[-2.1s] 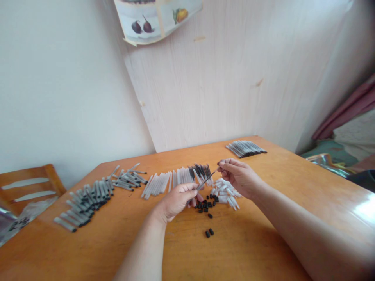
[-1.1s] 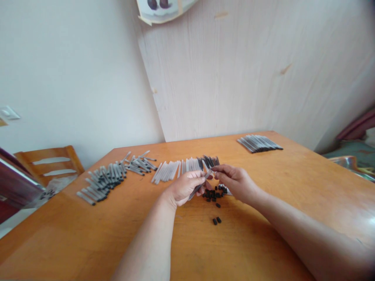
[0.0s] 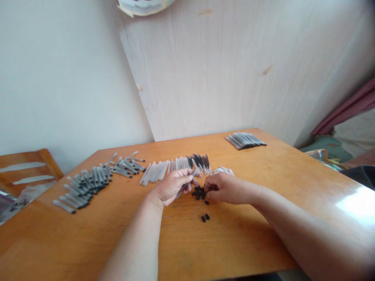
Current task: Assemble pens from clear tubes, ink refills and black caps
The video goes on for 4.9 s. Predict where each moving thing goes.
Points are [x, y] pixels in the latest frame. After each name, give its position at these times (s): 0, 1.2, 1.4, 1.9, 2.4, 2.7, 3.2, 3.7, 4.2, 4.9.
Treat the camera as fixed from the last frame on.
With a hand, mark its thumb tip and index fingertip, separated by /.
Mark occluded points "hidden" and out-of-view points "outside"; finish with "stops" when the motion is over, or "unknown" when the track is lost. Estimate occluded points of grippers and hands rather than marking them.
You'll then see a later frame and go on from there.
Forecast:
clear pen tube: [186, 182] [192, 182] stops
small black end cap: [206, 195] [206, 171] [206, 170] [205, 173] [204, 175] [204, 172] [205, 173] [204, 175] [204, 173] [207, 166]
left hand: [196, 178]/[200, 176] [198, 181]/[203, 181] [198, 182]/[203, 181] [199, 184]/[204, 183] [199, 184]/[204, 183] [197, 181]/[202, 182] [198, 183]/[204, 185] [199, 184]/[204, 186] [198, 182]/[203, 183] [199, 179]/[202, 183]
right hand: [213, 196]/[210, 196] [209, 175]/[207, 172] [209, 174]/[208, 171] [208, 176]/[207, 173] [207, 177]/[206, 174] [206, 176]/[205, 170] [205, 174]/[207, 176] [207, 175]/[207, 177] [205, 172]/[205, 174] [209, 166]/[209, 169]

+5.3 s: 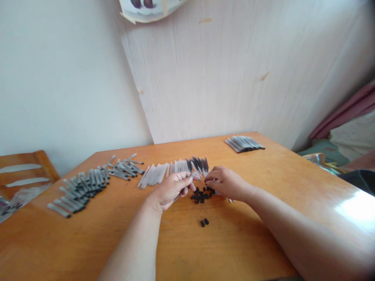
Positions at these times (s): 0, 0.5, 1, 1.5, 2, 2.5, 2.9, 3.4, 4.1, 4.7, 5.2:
clear pen tube: [185, 186] [185, 184] [185, 183] [184, 184] [188, 183] [190, 187] stops
small black end cap: hidden hidden hidden [196, 197] [205, 172] [204, 174] [203, 175] [203, 176] [203, 177] stops
left hand: [194, 178]/[198, 180] [194, 178]/[197, 179] [193, 176]/[197, 179] [193, 177]/[197, 179] [195, 180]/[199, 183] [197, 183]/[202, 186] [198, 183]/[202, 187] [199, 184]/[202, 187] [200, 184]/[202, 189] stops
right hand: [209, 183]/[206, 184] [213, 189]/[209, 189] [202, 202]/[198, 201] [201, 201]/[199, 202] [207, 174]/[206, 174] [206, 176]/[206, 174] [205, 177]/[205, 175] [205, 177]/[205, 175] [205, 178]/[204, 178] stops

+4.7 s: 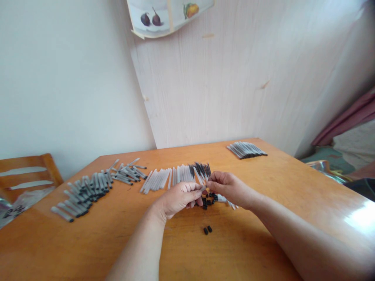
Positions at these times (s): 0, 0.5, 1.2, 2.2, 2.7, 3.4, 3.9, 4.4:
clear pen tube: [196, 194] [196, 194] [197, 194] [197, 194] [198, 191] [201, 189] [202, 186] [196, 181]
small black end cap: [207, 184] [207, 185] [208, 186] [208, 185] [210, 181] [214, 179] [213, 177] [204, 164]
left hand: [204, 192]/[206, 197] [204, 192]/[207, 197] [205, 193]/[207, 199] [204, 191]/[205, 199] [203, 187]/[207, 198] [203, 186]/[206, 194] [207, 189]/[205, 194] [200, 180]/[201, 182]
right hand: [207, 184]/[209, 188] [208, 183]/[209, 187] [207, 183]/[212, 190] [207, 185]/[211, 190] [211, 177]/[217, 185] [213, 174]/[219, 183] [214, 173]/[222, 181] [223, 171]/[230, 178]

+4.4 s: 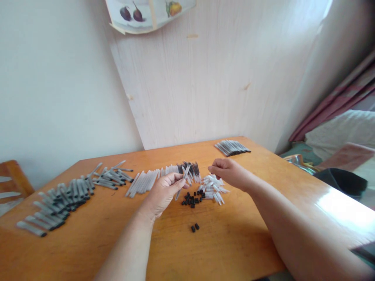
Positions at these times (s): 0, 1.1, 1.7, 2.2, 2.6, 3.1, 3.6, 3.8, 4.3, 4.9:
clear pen tube: [183, 181] [180, 180] [171, 175] [169, 172] [168, 172] [170, 172] [173, 173] stops
small black end cap: [190, 164] [185, 162] [167, 156] [157, 158] [151, 162] [152, 163] stops
clear pen cap: hidden [211, 196] [202, 184] [195, 185] [191, 181] stops
left hand: [186, 180]/[188, 182] [183, 178]/[184, 180] [173, 172]/[173, 172] [171, 170]/[170, 171] [171, 171]/[168, 170] [171, 171]/[169, 170] [174, 172]/[172, 170] stops
right hand: [209, 169]/[215, 176] [219, 204]/[219, 201] [206, 188]/[202, 184] [195, 186]/[198, 182] [193, 181]/[193, 184] [192, 181]/[192, 186] [192, 182]/[191, 186] [192, 181]/[192, 185] [190, 181]/[191, 184] [190, 179]/[192, 186]

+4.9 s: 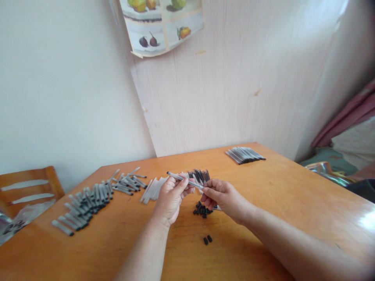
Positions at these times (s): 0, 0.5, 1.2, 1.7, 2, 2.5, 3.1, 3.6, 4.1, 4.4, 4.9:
clear pen tube: [185, 181] [185, 180] [192, 184] [198, 173] [216, 156] [269, 145] [265, 149] [261, 152] [259, 151] [259, 151] hidden
left hand: [187, 179]/[186, 180] [187, 178]/[186, 178] [191, 189]/[199, 183] [173, 182]/[170, 170] [174, 182]/[172, 172] [174, 182]/[171, 174] [172, 183]/[169, 178] [172, 184]/[168, 178] [172, 183]/[169, 178] [170, 184]/[168, 178] [168, 184]/[168, 177]
right hand: [202, 188]/[204, 194] [200, 189]/[202, 194] [206, 188]/[207, 193] [214, 178]/[214, 183] [227, 161]/[227, 164] [275, 150]/[273, 152] [273, 153]/[271, 154] [268, 156]/[266, 157] [269, 156]/[266, 158] [271, 152]/[269, 154] [265, 149]/[263, 150]

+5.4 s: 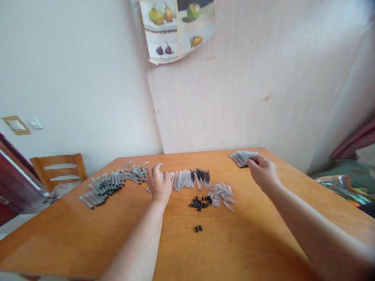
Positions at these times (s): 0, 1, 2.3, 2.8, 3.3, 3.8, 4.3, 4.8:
clear pen tube: hidden hidden [168, 179] [192, 167] [205, 177] [199, 173] [186, 179] [181, 178]
left hand: [164, 171]/[163, 165] [186, 180]/[180, 179] [180, 182]/[177, 182] [189, 174]/[188, 175] [202, 181]/[200, 181] [193, 173]/[192, 170] [183, 168]/[183, 167] [183, 169]/[185, 169]
right hand: [249, 161]/[247, 163] [220, 176]/[223, 182] [219, 176]/[221, 183] [217, 176]/[216, 179] [218, 170]/[217, 172] [214, 177]/[214, 179] [218, 178]/[216, 179] [217, 182]/[215, 182]

